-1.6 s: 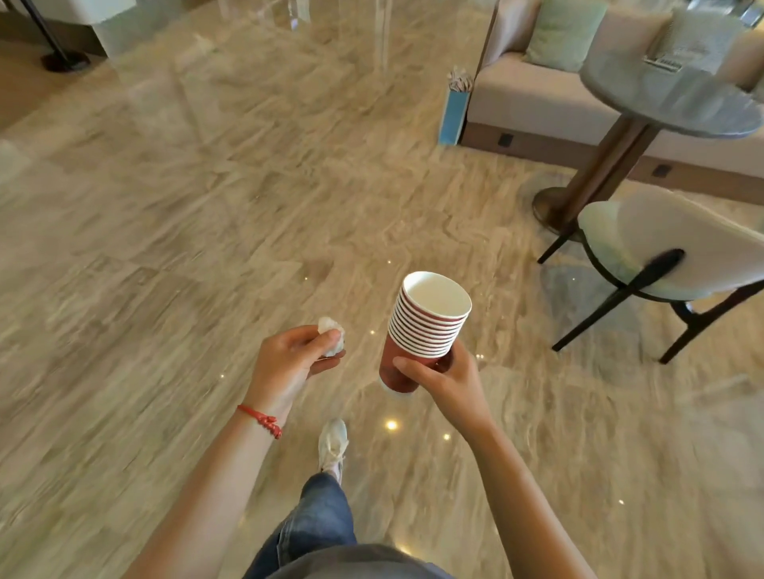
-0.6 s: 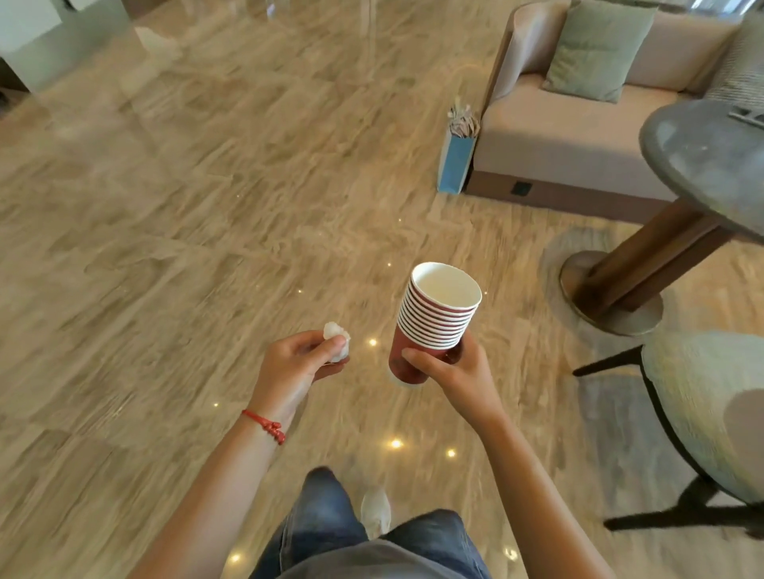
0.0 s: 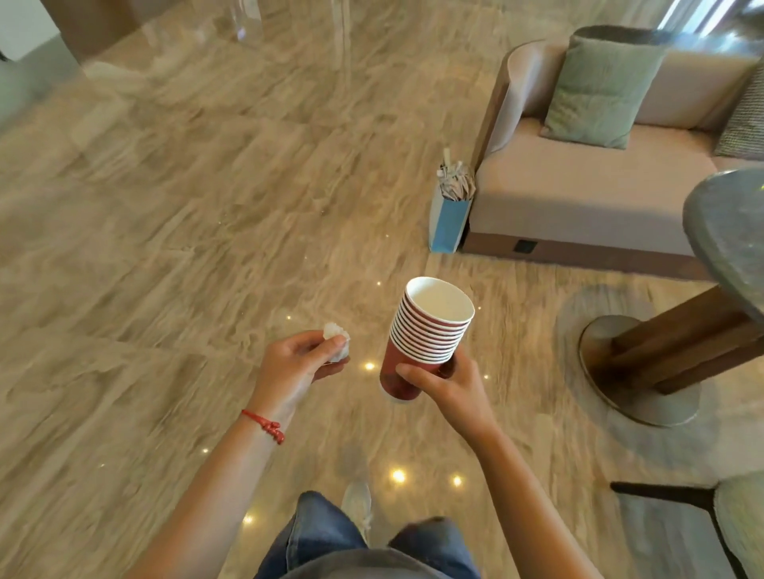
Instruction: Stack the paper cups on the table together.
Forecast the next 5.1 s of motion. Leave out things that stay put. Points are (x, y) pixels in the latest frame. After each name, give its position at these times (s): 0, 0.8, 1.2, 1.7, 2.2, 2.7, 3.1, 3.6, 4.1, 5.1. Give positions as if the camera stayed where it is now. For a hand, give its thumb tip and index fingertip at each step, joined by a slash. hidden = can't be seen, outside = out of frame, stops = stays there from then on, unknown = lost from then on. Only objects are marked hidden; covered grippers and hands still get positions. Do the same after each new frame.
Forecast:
stack of red paper cups: (424, 337) (445, 110) (424, 51) (418, 14) outside outside outside outside outside outside
crumpled white paper: (337, 341) (392, 112) (387, 53) (389, 11) outside outside outside outside outside outside
left hand: (344, 336)/(345, 341) (394, 110)/(396, 111) (390, 51)/(390, 52) (392, 9)/(391, 10) outside outside outside outside outside outside
right hand: (399, 370)/(411, 341) (431, 125)/(437, 113) (412, 62)/(419, 51) (408, 21)/(414, 17) outside outside outside outside outside outside

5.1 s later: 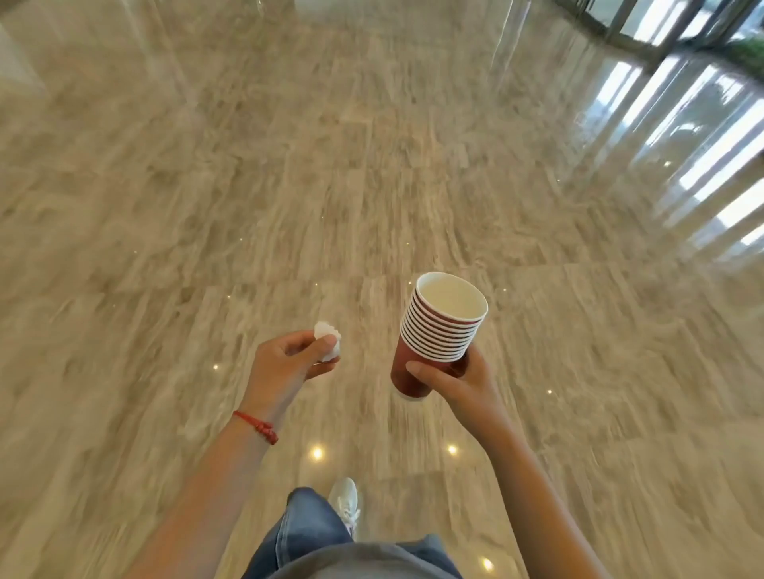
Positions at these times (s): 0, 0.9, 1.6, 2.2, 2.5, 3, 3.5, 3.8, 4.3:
stack of red paper cups: (438, 334) (444, 80) (431, 5) outside outside outside outside outside outside
crumpled white paper: (327, 341) (394, 84) (395, 10) outside outside outside outside outside outside
left hand: (333, 335)/(335, 336) (397, 81)/(397, 82) (397, 9)/(397, 9) outside outside outside outside outside outside
right hand: (409, 369)/(424, 335) (430, 92)/(438, 83) (420, 13)/(427, 8) outside outside outside outside outside outside

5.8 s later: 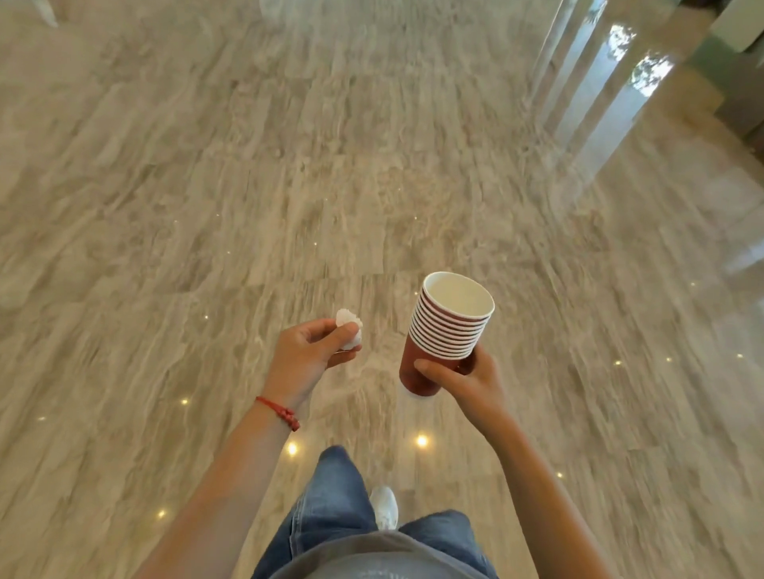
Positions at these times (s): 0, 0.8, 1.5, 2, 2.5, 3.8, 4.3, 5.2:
stack of red paper cups: (445, 333) (412, 55) outside outside outside outside outside outside
crumpled white paper: (349, 328) (360, 52) outside outside outside outside outside outside
left hand: (355, 324)/(357, 325) (363, 50)/(364, 50) outside outside outside outside outside outside
right hand: (417, 367)/(432, 337) (396, 71)/(404, 58) outside outside outside outside outside outside

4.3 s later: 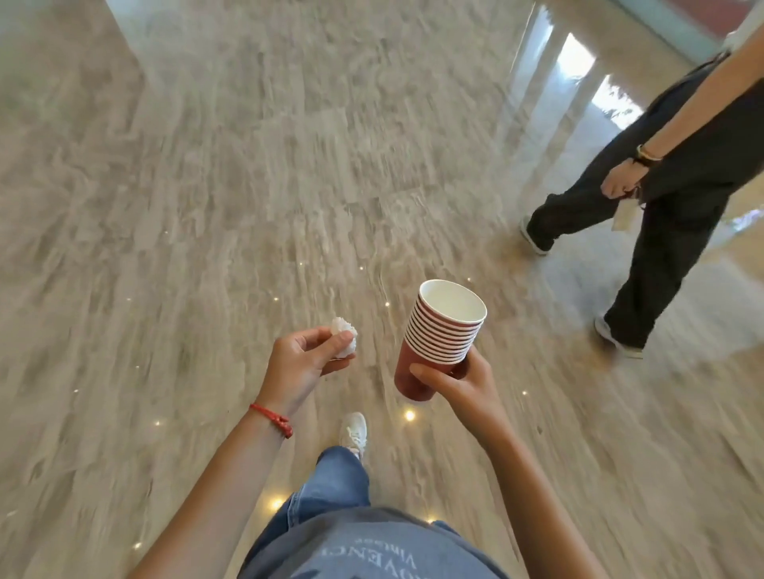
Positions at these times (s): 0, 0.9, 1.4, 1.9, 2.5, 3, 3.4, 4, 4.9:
stack of red paper cups: (439, 339) (509, 118) (612, 99) (678, 78) outside outside outside outside outside
crumpled white paper: (344, 337) (462, 100) (572, 56) (639, 38) outside outside outside outside outside
left hand: (352, 335)/(353, 336) (467, 98)/(467, 103) (578, 56)/(575, 61) (646, 38)/(644, 43) outside outside outside outside outside
right hand: (413, 372)/(426, 344) (486, 134)/(501, 120) (582, 103)/(604, 100) (646, 79)/(667, 80) outside outside outside outside outside

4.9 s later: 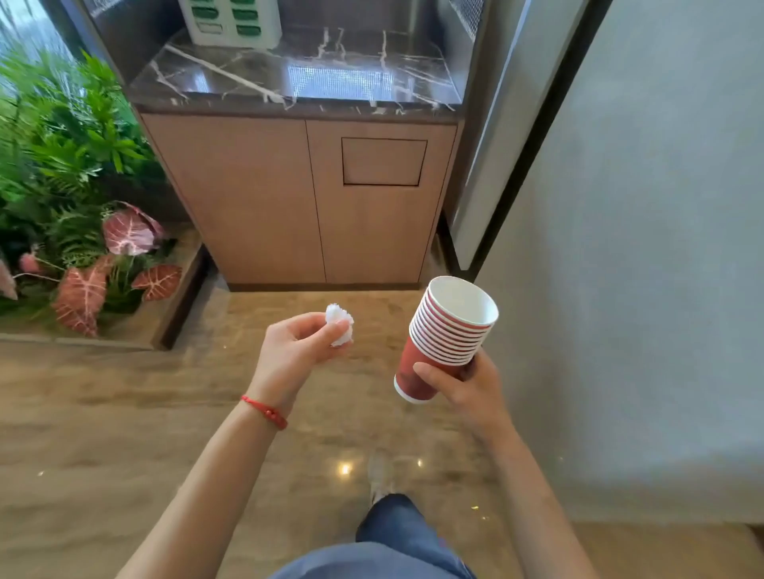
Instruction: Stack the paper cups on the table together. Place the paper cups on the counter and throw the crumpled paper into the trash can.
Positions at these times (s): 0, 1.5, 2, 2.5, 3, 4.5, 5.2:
stack of red paper cups: (444, 338) outside outside outside outside outside hidden
crumpled white paper: (339, 324) (388, 44) (391, 37) (390, 34) (388, 36) (377, 102) (374, 148)
left hand: (346, 320)/(352, 327) (391, 41)/(393, 43) (394, 38)/(397, 36) (393, 35)/(396, 32) (391, 38)/(394, 33) (380, 102)/(384, 102) (376, 147)/(378, 146)
right hand: (411, 376)/(431, 339) (419, 44)/(433, 35) (420, 47)/(438, 48) (425, 47)/(443, 42) (427, 45)/(445, 42) (409, 125)/(416, 112) (401, 169)/(408, 154)

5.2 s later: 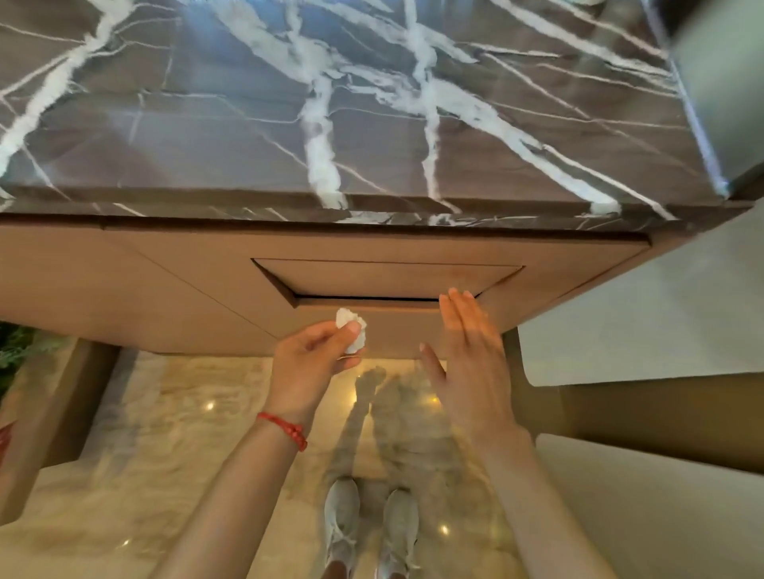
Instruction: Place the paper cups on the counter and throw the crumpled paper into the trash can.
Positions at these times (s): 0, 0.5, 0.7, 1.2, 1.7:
crumpled white paper: (351, 330) (369, 319) (368, 311) (367, 293) (370, 294)
wooden trash bin flap: (384, 279) (385, 262) (385, 259) (389, 250) (392, 249)
left hand: (356, 321)/(362, 327) (375, 310)/(382, 317) (372, 303)/(378, 309) (372, 285)/(376, 290) (375, 286)/(378, 291)
right hand: (426, 346)/(447, 300) (423, 326)/(441, 278) (422, 325)/(441, 276) (406, 304)/(432, 259) (407, 304)/(435, 259)

